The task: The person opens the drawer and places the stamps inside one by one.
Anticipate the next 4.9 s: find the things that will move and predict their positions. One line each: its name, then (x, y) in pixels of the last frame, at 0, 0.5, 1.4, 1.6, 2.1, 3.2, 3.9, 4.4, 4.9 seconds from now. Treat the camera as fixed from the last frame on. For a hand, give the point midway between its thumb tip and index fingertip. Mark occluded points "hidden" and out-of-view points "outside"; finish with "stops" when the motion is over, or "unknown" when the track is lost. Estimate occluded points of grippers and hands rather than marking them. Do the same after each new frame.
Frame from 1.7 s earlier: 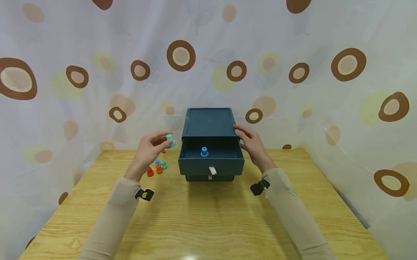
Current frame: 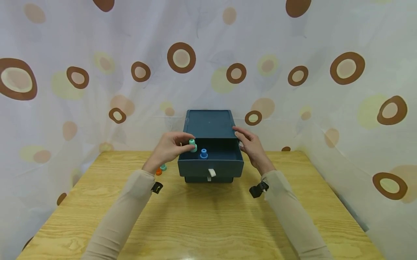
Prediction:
mint green stamp: (193, 145) (194, 149) (193, 156) stops
left hand: (201, 143) (201, 146) (201, 146) (200, 145) (189, 138) (170, 153) (160, 159) (155, 160) (155, 164)

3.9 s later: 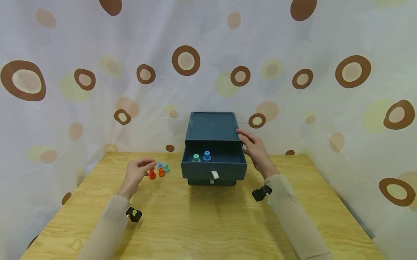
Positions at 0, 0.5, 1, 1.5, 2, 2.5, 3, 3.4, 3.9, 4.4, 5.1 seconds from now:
red stamp: (152, 175) (152, 175) (152, 175) (152, 175) (153, 175) (150, 169) (152, 160) (156, 156) (164, 153) (169, 147) (181, 141)
left hand: (163, 160) (158, 162) (159, 165) (161, 168) (162, 170) (158, 163) (161, 157) (165, 152) (173, 149) (177, 144) (189, 138)

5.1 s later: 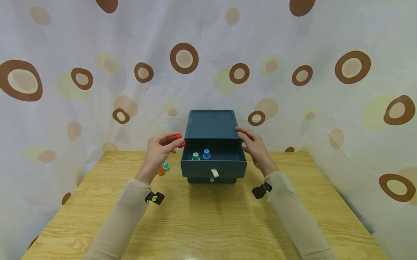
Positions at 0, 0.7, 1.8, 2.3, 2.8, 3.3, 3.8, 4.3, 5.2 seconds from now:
red stamp: (180, 140) (186, 139) (198, 137) (207, 138) (214, 142) (220, 148) (220, 152) stops
left hand: (188, 137) (193, 135) (206, 134) (214, 135) (222, 140) (227, 146) (228, 149) (227, 147) (217, 145)

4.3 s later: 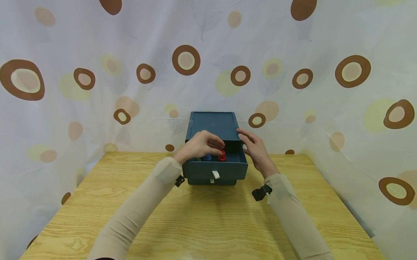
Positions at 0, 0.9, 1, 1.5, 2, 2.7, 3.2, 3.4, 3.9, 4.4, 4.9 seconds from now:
dark blue drawer with white pull tab: (215, 166) (215, 166) (215, 166) (215, 166) (215, 166) (215, 166) (216, 163) (216, 161) (216, 159) (215, 154) (215, 151)
left hand: (228, 149) (218, 146) (217, 147) (216, 159) (217, 161) (223, 177) (226, 173) (226, 171) (225, 168) (224, 162) (224, 157)

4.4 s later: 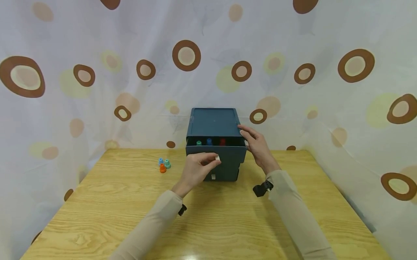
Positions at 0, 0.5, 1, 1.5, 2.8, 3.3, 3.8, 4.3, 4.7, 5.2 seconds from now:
left hand: (225, 158) (225, 153) (225, 149) (224, 148) (217, 160) (221, 162) (221, 164) (221, 169) (221, 173) (221, 177)

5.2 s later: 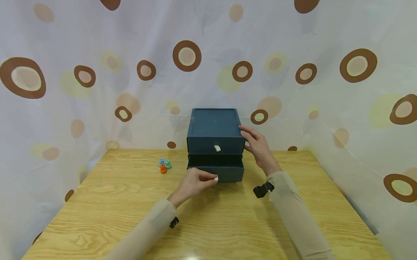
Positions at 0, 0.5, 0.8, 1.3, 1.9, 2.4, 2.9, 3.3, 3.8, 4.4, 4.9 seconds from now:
left hand: (222, 178) (222, 181) (222, 184) (222, 187) (221, 188) (221, 188) (210, 186) (200, 192) (188, 184) (176, 169) (171, 164)

